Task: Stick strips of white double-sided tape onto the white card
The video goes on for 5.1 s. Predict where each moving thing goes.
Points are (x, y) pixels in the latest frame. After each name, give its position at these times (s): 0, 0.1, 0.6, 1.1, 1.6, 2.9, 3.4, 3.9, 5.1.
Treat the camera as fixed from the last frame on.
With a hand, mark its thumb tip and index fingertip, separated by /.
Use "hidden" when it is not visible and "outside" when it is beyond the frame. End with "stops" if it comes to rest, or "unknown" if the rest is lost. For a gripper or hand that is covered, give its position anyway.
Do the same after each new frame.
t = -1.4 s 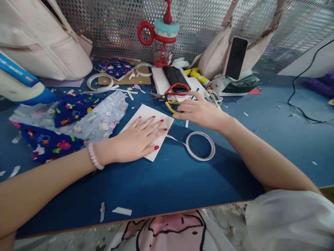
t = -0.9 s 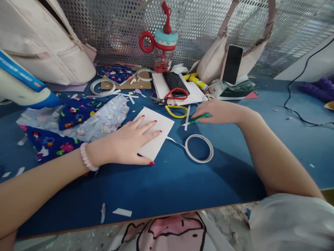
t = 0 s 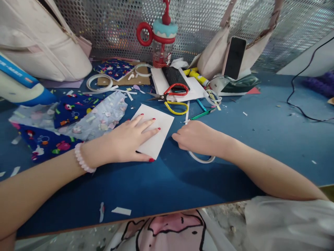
white card: (151, 130) (151, 130) (155, 135) (156, 132) (149, 108) (161, 151) (161, 151) (165, 150) (162, 151)
roll of white double-sided tape: (201, 150) (202, 150) (193, 142) (194, 141) (199, 138) (196, 150) (209, 156) (211, 149) (211, 148)
left hand: (150, 158)/(159, 129) (150, 159)/(159, 129) (153, 155)/(160, 129) (148, 152)/(158, 131) (134, 109)/(132, 105) (155, 150)/(151, 156) (150, 154)/(149, 157) (152, 168)/(152, 171) (144, 162)/(158, 162)
right hand: (179, 139)/(181, 141) (181, 139)/(184, 141) (172, 139)/(171, 135) (172, 151)/(170, 139) (190, 129)/(193, 121) (169, 151)/(171, 153) (192, 155)/(197, 151) (204, 135)/(200, 138) (166, 152)/(162, 152)

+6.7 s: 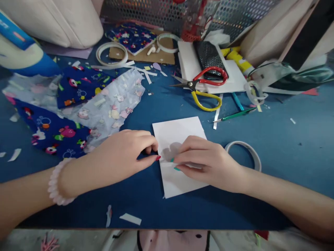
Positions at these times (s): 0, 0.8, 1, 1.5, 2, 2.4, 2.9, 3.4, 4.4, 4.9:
left hand: (154, 154)/(153, 155) (153, 154)/(150, 155) (154, 153)/(151, 156) (154, 153)/(151, 156) (154, 153)/(151, 156) (154, 152)/(153, 157) (150, 162)/(148, 173) (150, 162)/(144, 172) (152, 166)/(145, 172) (152, 163)/(156, 169)
right hand: (179, 161)/(174, 168) (175, 160)/(172, 164) (176, 160)/(172, 164) (176, 160)/(173, 165) (176, 159)/(175, 166) (176, 159)/(175, 167) (176, 159)/(178, 169) (176, 160)/(178, 169) (176, 161)/(178, 169) (183, 162)/(176, 154)

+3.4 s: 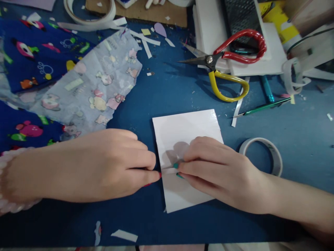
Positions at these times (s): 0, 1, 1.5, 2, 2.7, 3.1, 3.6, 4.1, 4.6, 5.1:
scissors with red and yellow handles: (224, 64) (224, 64) (224, 64) (224, 64) (224, 64) (220, 71) (210, 81) stops
left hand: (148, 173)/(141, 180) (151, 179)/(142, 182) (151, 176)/(156, 178) (149, 178)/(166, 178) (150, 178)/(168, 177) (151, 178)/(170, 176) (150, 178)/(172, 177) (149, 174)/(174, 174) stops
right hand: (183, 172)/(184, 182) (182, 173)/(185, 181) (197, 183)/(184, 166) (219, 22)/(241, 25) unknown

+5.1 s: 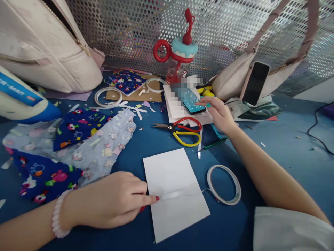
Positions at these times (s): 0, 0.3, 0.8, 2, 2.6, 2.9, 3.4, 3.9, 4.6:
left hand: (142, 203)/(160, 201) (141, 202)/(160, 201) (142, 201)/(160, 200) (141, 202)/(160, 201) (140, 201)/(160, 202) (138, 200)/(161, 202) (135, 199)/(159, 203) (133, 201)/(160, 202) (132, 201)/(160, 201)
right hand: (206, 106)/(199, 103) (208, 105)/(200, 103) (210, 104)/(202, 103) (206, 106)/(205, 94) (204, 107)/(202, 99) stops

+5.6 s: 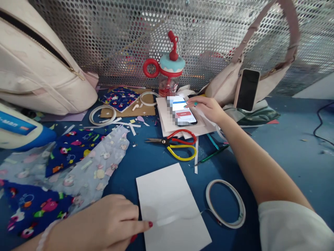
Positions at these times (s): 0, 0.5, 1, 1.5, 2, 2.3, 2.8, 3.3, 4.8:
roll of white double-sided tape: (225, 204) (225, 204) (225, 204) (225, 204) (225, 204) (225, 204) (225, 204) (225, 204) (212, 207)
left hand: (129, 229)/(154, 228) (130, 228)/(154, 228) (130, 228)/(154, 229) (128, 227)/(154, 228) (130, 229)/(153, 229) (133, 230)/(153, 227) (134, 233)/(153, 225) (134, 233)/(153, 225) (133, 246)/(147, 234)
right hand: (195, 105)/(187, 104) (198, 103)/(189, 98) (196, 102)/(189, 98) (198, 104)/(189, 99) (196, 104)/(189, 98) (178, 154)/(170, 156) (169, 217)/(169, 214) (168, 220)/(173, 212) (194, 207)/(206, 214)

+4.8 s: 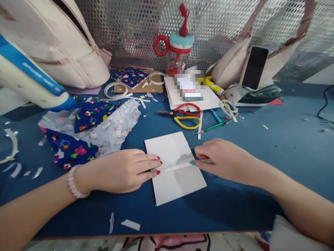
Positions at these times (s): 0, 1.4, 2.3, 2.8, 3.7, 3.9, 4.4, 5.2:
white card: (174, 167) (171, 152) (171, 152) (171, 152) (171, 152) (171, 152) (171, 152) (168, 157)
roll of white double-sided tape: (211, 160) (226, 155) (218, 147) (216, 138) (213, 138) (213, 138) (219, 140) (228, 149)
left hand: (148, 178)/(158, 175) (152, 181)/(163, 173) (154, 177)/(164, 173) (156, 173)/(165, 172) (158, 176)/(168, 174) (158, 176)/(167, 174) (173, 168)/(169, 164) (164, 166)/(180, 154)
right hand: (196, 161)/(206, 165) (205, 156)/(220, 164) (194, 144)/(211, 154) (190, 135)/(198, 138) (186, 136)/(196, 138) (185, 136)/(195, 138) (184, 136)/(185, 134) (195, 148)/(195, 149)

